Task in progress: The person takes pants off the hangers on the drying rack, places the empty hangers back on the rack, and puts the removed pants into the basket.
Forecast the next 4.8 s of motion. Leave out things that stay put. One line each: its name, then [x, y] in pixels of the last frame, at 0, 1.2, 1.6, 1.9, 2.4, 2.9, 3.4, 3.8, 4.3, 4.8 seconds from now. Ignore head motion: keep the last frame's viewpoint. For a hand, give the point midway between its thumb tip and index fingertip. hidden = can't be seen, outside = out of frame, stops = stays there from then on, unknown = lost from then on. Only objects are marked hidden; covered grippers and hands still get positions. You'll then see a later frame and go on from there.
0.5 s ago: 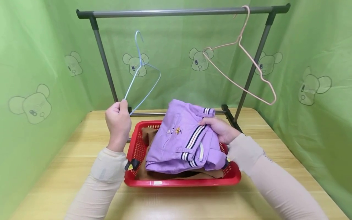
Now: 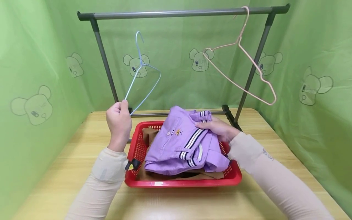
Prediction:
purple pants with striped trim: [184, 142] [182, 149] [181, 151] [182, 151] [183, 150] stops
light blue wire hanger: [142, 76] [141, 77] [143, 77] [143, 77] [139, 78] [138, 78] [139, 76] [138, 72] [138, 67] [138, 61]
left hand: [134, 108] [134, 108] [135, 108] [135, 108] [131, 109] [131, 109] [131, 108] [130, 105] [130, 102] [130, 97]
right hand: [202, 123] [195, 135] [193, 139] [196, 140] [199, 139] [204, 131] [216, 126] [226, 127] stops

